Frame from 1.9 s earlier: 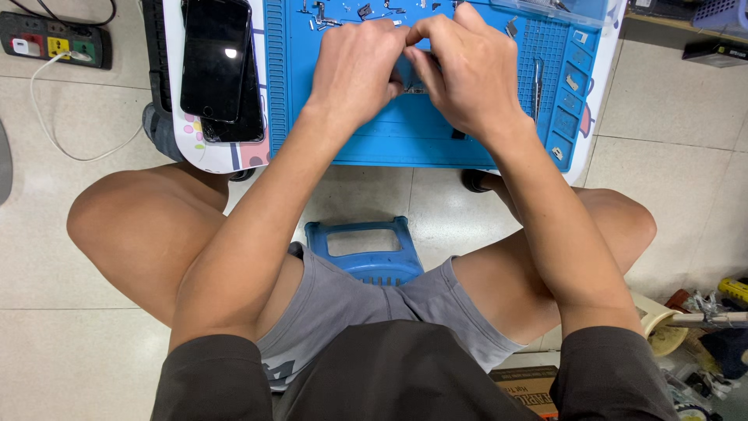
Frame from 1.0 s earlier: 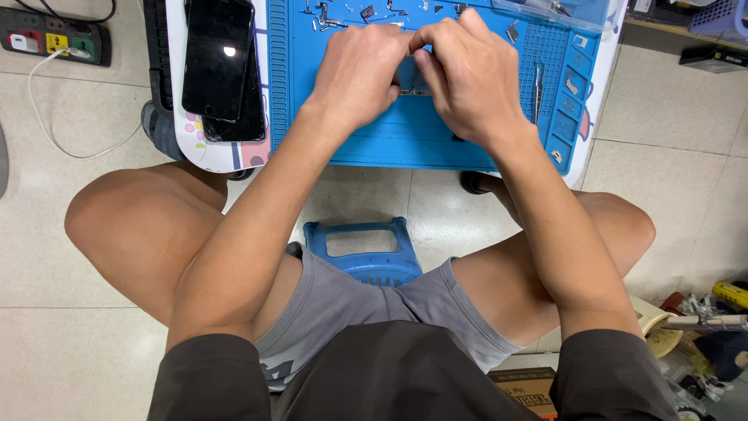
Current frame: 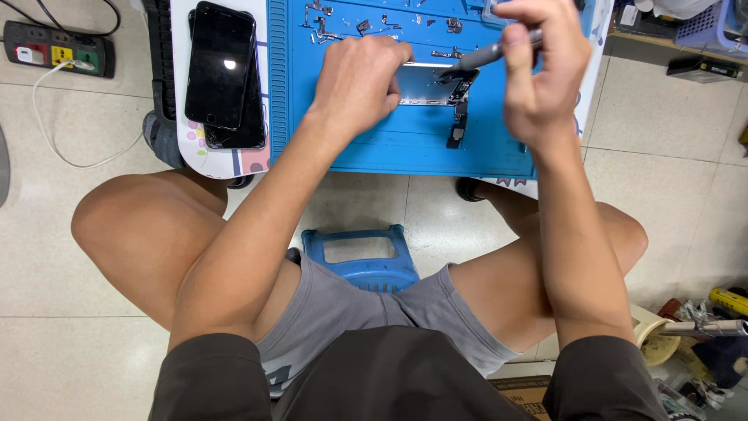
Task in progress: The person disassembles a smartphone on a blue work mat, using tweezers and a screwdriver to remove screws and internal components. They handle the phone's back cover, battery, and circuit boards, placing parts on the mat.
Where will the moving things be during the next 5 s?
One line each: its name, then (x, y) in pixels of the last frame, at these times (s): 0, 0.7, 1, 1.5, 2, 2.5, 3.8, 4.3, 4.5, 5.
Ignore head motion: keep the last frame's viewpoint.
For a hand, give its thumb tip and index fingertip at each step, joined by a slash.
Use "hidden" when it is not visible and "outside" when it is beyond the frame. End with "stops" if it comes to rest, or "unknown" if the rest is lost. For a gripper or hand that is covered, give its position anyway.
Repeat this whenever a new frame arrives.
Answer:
silver precision screwdriver: (491, 54) (523, 19) (532, 9) outside stops
curved metal tweezers: (528, 107) (528, 107) (528, 107) (528, 107) (528, 107) (533, 111) outside outside stops
left hand: (383, 77)/(399, 66) (379, 79)/(393, 78) (384, 82)/(398, 73) (381, 79)/(394, 75) (372, 81)/(398, 73) (365, 80)/(398, 74) (362, 83)/(393, 77) (362, 84)/(395, 78) (365, 86)/(396, 78) (370, 83)/(396, 79)
right hand: (516, 27)/(500, 14) outside/(613, 1) outside (560, 8)/(556, 2) (569, 18)/(569, 14) (529, 107)/(539, 117) outside outside stops

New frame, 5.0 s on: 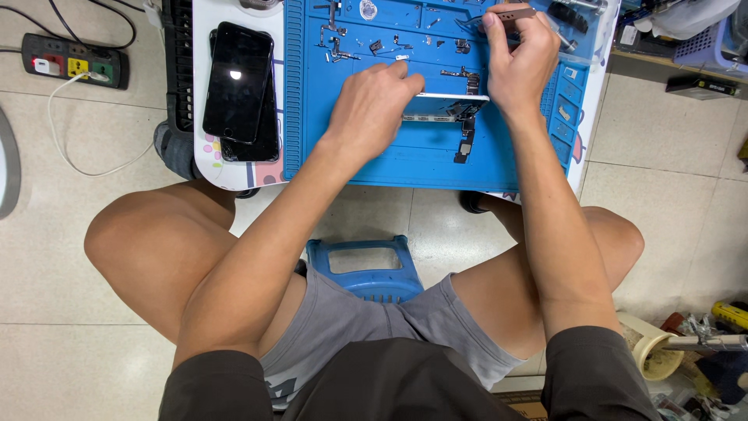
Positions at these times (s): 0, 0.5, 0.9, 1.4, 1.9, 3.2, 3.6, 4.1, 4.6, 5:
silver phone back housing: (428, 108) (429, 105) (431, 117) (434, 120) (435, 121) (430, 119) (430, 119) (432, 117) stops
curved metal tweezers: (500, 16) (518, 16) (509, 75) (498, 78) (503, 76) (472, 119) (472, 120) (544, 106) (444, 156) (440, 145)
left hand: (380, 101)/(405, 97) (445, 100)/(431, 80) (431, 85)/(431, 64) (439, 94)/(438, 90) (441, 97)/(442, 97) (439, 91)/(440, 91) (439, 91)/(438, 90) (437, 88)/(439, 92) (438, 80)/(435, 96) (438, 79)/(433, 99)
right hand: (489, 13)/(486, 14) (508, 12)/(501, 8) (501, 71)/(492, 75) (488, 74)/(479, 78) (492, 72)/(485, 79) (468, 113)/(462, 113) (469, 111)/(461, 113) (533, 101)/(526, 97) (439, 155)/(439, 149) (431, 140)/(433, 137)

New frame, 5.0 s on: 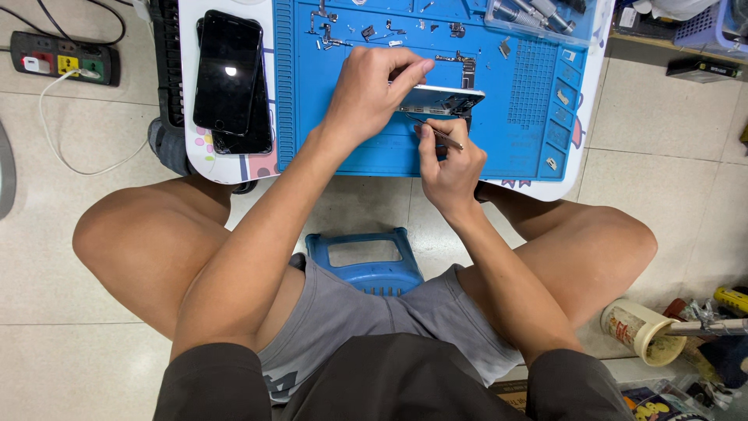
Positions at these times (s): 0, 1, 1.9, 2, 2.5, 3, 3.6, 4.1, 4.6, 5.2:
curved metal tweezers: (435, 132) (433, 131) (432, 132) (431, 133) (431, 133) (431, 135) (570, 106) (534, 123) (529, 120) (529, 120)
left hand: (431, 64)/(426, 85) (431, 63)/(426, 85) (430, 62)/(427, 81) (429, 63)/(428, 80) (429, 62)/(427, 81) (429, 62)/(428, 81) (429, 65)/(430, 79) (423, 97)/(433, 91) (421, 98)/(435, 92) (401, 105)/(427, 98)
right hand: (426, 128)/(428, 125) (424, 127)/(427, 123) (425, 129)/(426, 123) (424, 129)/(425, 125) (424, 129)/(425, 123) (424, 130)/(425, 124) (570, 112)/(566, 102) (528, 127)/(531, 113) (537, 109)/(536, 104) (559, 17)/(561, 18)

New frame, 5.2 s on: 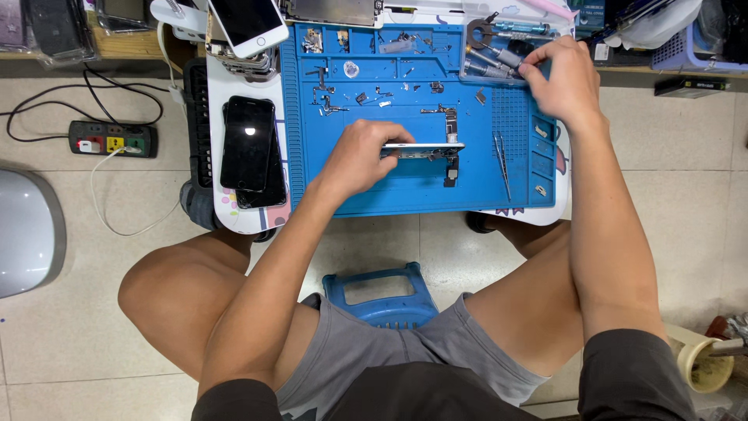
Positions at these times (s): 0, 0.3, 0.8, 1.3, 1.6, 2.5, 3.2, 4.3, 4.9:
silver phone back housing: (414, 151) (413, 149) (408, 148) (397, 146) stops
silver precision screwdriver: (508, 57) (558, 45) (448, 145) (418, 141) (417, 141) stops
left hand: (392, 154)/(414, 146) (387, 158)/(406, 141) (378, 154)/(399, 139) (377, 147)/(399, 139) (380, 148)/(393, 143) stops
right hand: (524, 67)/(526, 67) (545, 45)/(557, 44) (431, 141)/(436, 143) (404, 139)/(414, 140) (404, 139)/(412, 141) stops

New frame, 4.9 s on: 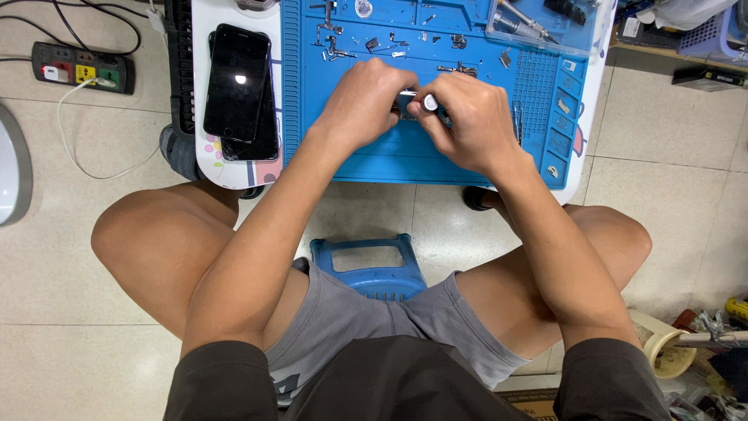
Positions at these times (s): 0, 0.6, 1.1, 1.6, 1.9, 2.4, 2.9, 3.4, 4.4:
silver precision screwdriver: (431, 104) (430, 105) (430, 106) (429, 98) (429, 93) (428, 85) hidden hidden (427, 100)
left hand: (383, 107)/(398, 104) (384, 107)/(401, 105) (385, 107)/(400, 104) (383, 109)/(398, 107) (387, 101)/(400, 104) (397, 109)/(390, 76) (395, 112)/(385, 74) (392, 110)/(390, 75) (396, 113)/(394, 77)
right hand: (416, 101)/(425, 104) (414, 102)/(422, 104) (414, 104)/(423, 104) (415, 97)/(427, 99) (415, 90)/(424, 93) (403, 77)/(418, 72) (409, 72)/(404, 65) (417, 73)/(409, 66) (441, 69)/(430, 64)

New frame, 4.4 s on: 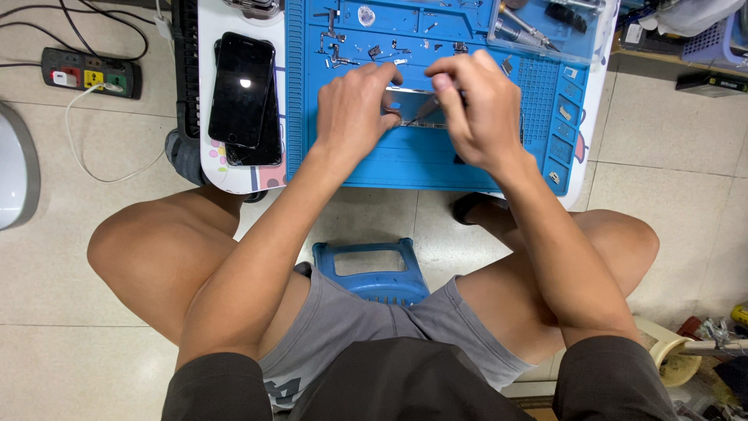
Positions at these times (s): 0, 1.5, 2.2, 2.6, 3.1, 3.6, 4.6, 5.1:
silver phone back housing: (411, 108) (449, 78) (405, 79) (397, 94) (404, 87) (404, 86) (432, 84) (451, 80)
silver precision screwdriver: (428, 108) (524, 94) (472, 145) (450, 153) (457, 147) (455, 144) (486, 131) (496, 126)
left hand: (397, 119)/(395, 83) (437, 84)/outside (440, 117)/(403, 83) (423, 135)/(398, 99) (430, 124)/(407, 83) (429, 118)/(403, 74) (451, 117)/(425, 84) (454, 127)/(446, 73)
right hand: (441, 77)/(431, 72) (497, 89)/(492, 89) (443, 124)/(444, 130) (424, 140)/(416, 147) (436, 128)/(426, 145) (434, 127)/(430, 147) (457, 119)/(452, 114) (470, 117)/(470, 115)

